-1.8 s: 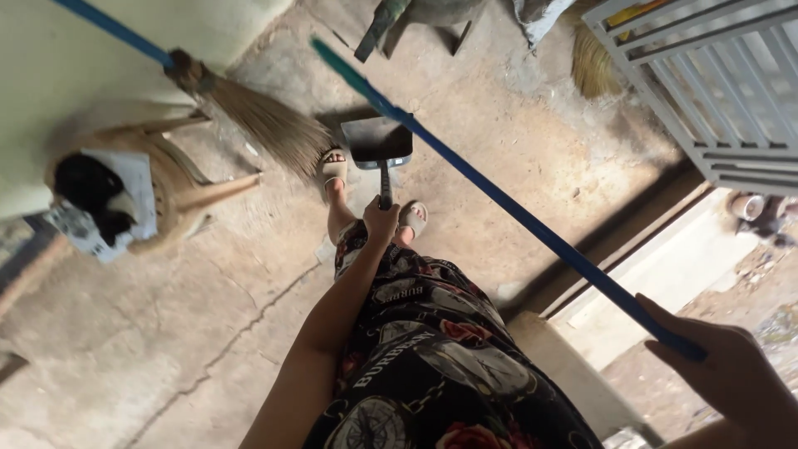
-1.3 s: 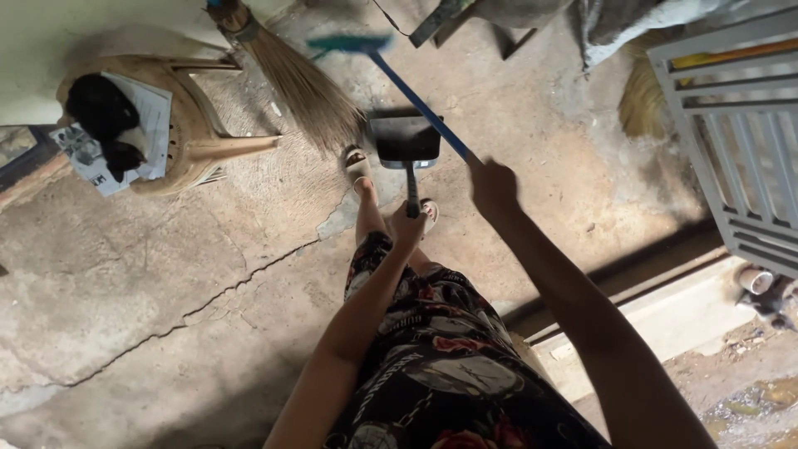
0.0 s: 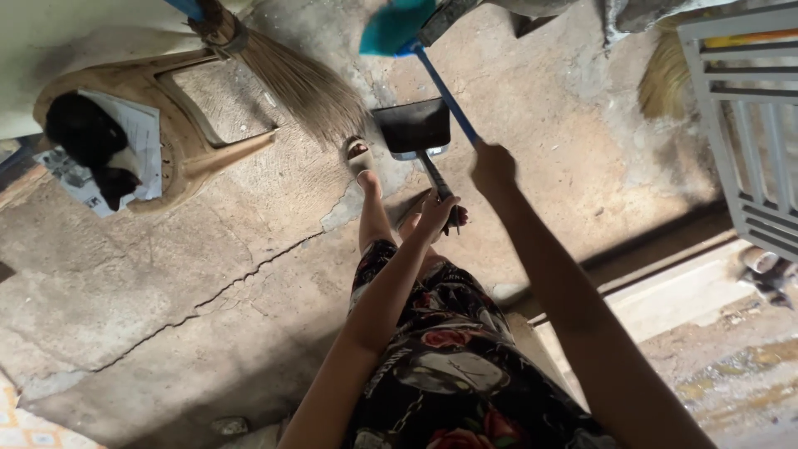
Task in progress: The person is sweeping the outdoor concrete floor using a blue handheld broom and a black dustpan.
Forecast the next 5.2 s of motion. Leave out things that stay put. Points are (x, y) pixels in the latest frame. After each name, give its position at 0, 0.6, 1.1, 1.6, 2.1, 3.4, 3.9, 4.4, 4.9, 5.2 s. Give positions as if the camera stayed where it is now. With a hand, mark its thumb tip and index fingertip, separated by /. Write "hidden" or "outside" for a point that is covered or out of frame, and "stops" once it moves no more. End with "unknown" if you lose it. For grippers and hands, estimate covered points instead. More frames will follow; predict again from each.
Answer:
blue broom with teal bristles: (433, 77) (403, 80) (449, 79) (503, 169) (460, 121) (533, 156) (492, 210) (477, 154) (574, 202) (544, 161)
black long-handled dustpan: (415, 137) (414, 137) (436, 149) (445, 172) (444, 168) (455, 179) (462, 216) (468, 205) (488, 216) (516, 239)
left hand: (458, 199)/(453, 198) (458, 191)/(456, 200) (474, 201)/(474, 208) (488, 202)/(490, 208) (492, 204)/(492, 210) (495, 217)/(497, 223) (507, 238)/(508, 245) (504, 227)/(503, 233) (515, 246)/(512, 248) (543, 275)/(542, 277)
right hand: (476, 153)/(478, 146) (467, 146)/(467, 141) (544, 143)/(541, 125) (605, 214)/(594, 196) (540, 176)/(535, 161) (650, 227)/(645, 209) (555, 260)/(558, 259) (545, 206)/(542, 197) (683, 244)/(671, 229) (616, 193)/(614, 183)

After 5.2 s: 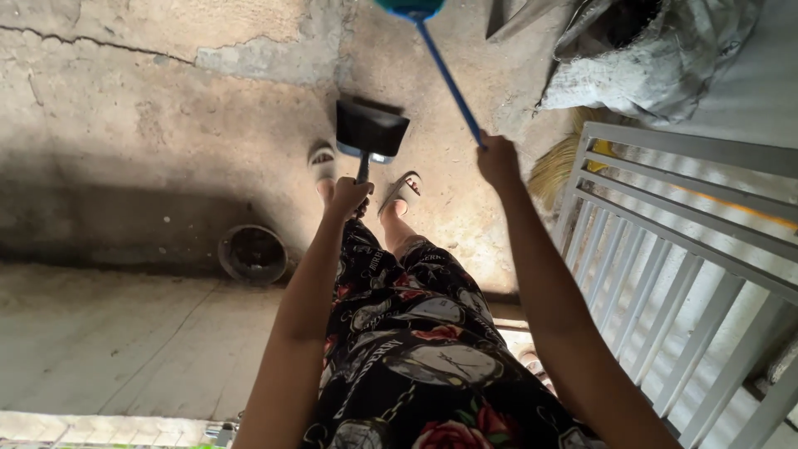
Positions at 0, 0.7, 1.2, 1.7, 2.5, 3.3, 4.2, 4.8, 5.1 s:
blue broom with teal bristles: (440, 65) (390, 73) (411, 189) (447, 176) (396, 186) (361, 171) (351, 159) (326, 77) (345, 173)
black long-handled dustpan: (370, 137) (360, 146) (350, 156) (304, 162) (283, 159) (271, 165) (253, 177) (320, 211) (354, 226)
left hand: (371, 192)/(369, 195) (372, 188)/(369, 194) (371, 192)/(369, 202) (265, 214)/(261, 208) (257, 200)/(248, 197) (243, 224)/(235, 218) (247, 233)/(241, 233) (347, 257)/(343, 261) (379, 258)/(378, 262)
right hand: (476, 144)/(480, 138) (444, 162)/(446, 139) (466, 252)/(455, 232) (437, 250)/(435, 246) (407, 285)/(410, 284) (386, 263)/(394, 256) (406, 257)/(415, 238) (423, 113)/(413, 94) (415, 175)/(414, 171)

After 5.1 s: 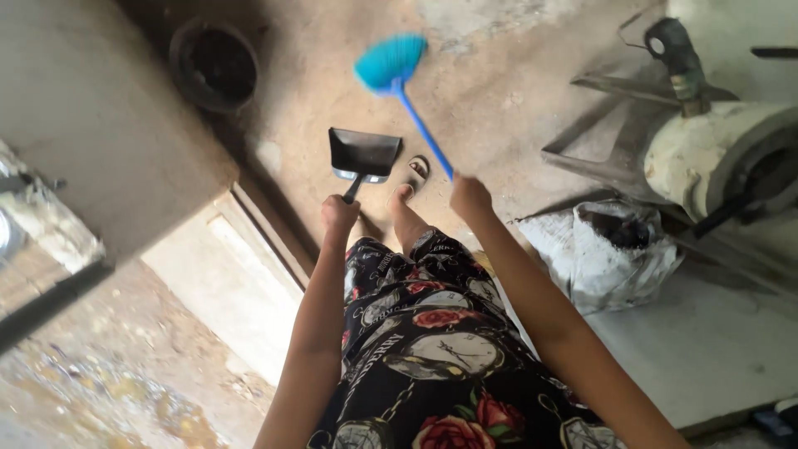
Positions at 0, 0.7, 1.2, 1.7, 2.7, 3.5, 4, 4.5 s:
blue broom with teal bristles: (415, 120) (446, 41) (425, 155) (403, 15) (378, 99) (353, 191) (415, 286) (459, 230)
black long-handled dustpan: (363, 160) (349, 166) (342, 158) (358, 191) (376, 253) (373, 287) (370, 303) (365, 326)
left hand: (354, 203)/(346, 204) (355, 194)/(348, 193) (353, 180)/(345, 182) (393, 238)/(385, 239) (415, 277)/(410, 279) (409, 299)/(408, 298) (407, 304)/(402, 302) (398, 344)/(396, 343)
right hand: (459, 181)/(459, 178) (493, 100)/(489, 92) (514, 179)/(505, 165) (484, 58)/(487, 59) (462, 121)/(456, 120) (451, 193)/(449, 192) (490, 275)/(475, 269) (518, 255)/(520, 253)

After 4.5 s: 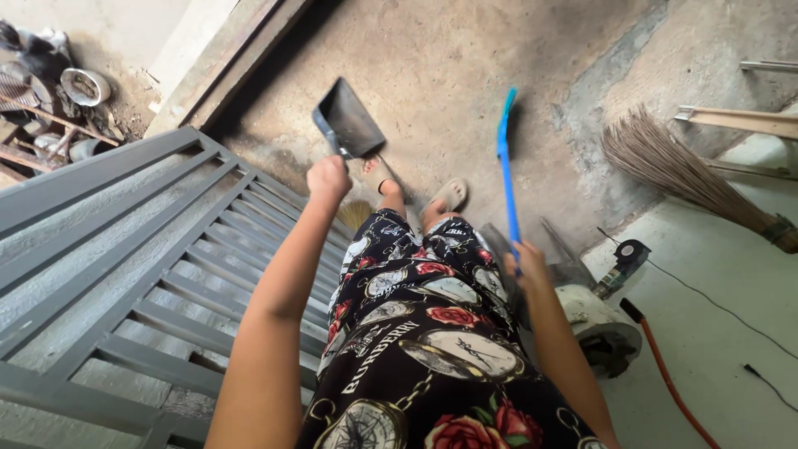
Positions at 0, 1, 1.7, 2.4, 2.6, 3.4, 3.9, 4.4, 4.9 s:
blue broom with teal bristles: (507, 181) (464, 36) (397, 113) outside outside outside outside outside outside
black long-handled dustpan: (344, 123) (297, 135) (292, 146) (168, 48) (97, 21) (38, 36) outside outside outside
left hand: (342, 175)/(338, 173) (306, 191)/(297, 188) (308, 196)/(298, 191) (267, 187)/(247, 186) (207, 162)/(186, 161) (130, 160)/(120, 162) (98, 152)/(90, 155) (50, 117)/(41, 119) outside
right hand: (513, 241)/(512, 241) (489, 125)/(490, 121) (519, 153)/(500, 149) outside outside outside outside outside outside

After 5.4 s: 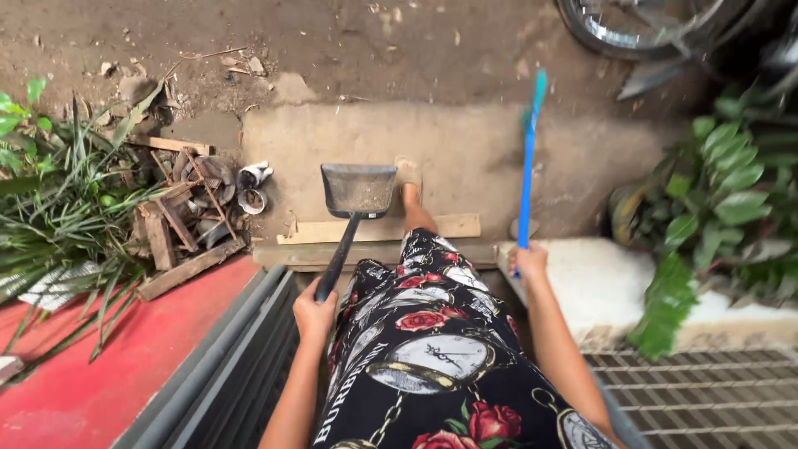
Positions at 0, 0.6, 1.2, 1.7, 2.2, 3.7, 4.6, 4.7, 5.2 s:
blue broom with teal bristles: (527, 168) (373, 90) (291, 83) (106, 61) outside outside outside outside outside
black long-handled dustpan: (359, 200) (295, 138) outside outside outside outside outside outside outside
left hand: (333, 290)/(318, 277) (317, 275)/(300, 262) (157, 280)/(137, 270) outside outside outside outside outside outside
right hand: (514, 250)/(514, 249) (439, 162)/(439, 156) (369, 122)/(367, 118) (211, 97)/(209, 93) outside outside outside outside outside

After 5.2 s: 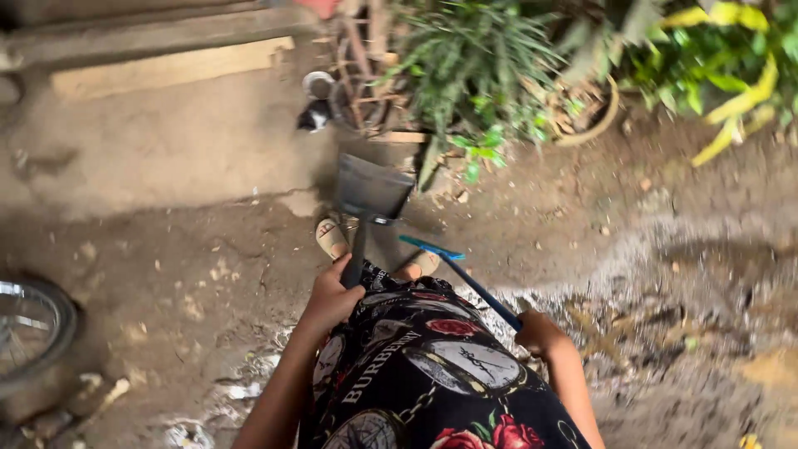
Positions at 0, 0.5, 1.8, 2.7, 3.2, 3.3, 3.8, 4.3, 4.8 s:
blue broom with teal bristles: (469, 282) (306, 199) outside outside outside outside outside outside outside
black long-handled dustpan: (372, 200) (134, 175) outside outside outside outside outside outside outside
left hand: (361, 289)/(351, 251) (155, 293)/(141, 260) outside outside outside outside outside outside outside
right hand: (522, 337)/(517, 330) (368, 238)/(366, 225) outside outside outside outside outside outside outside

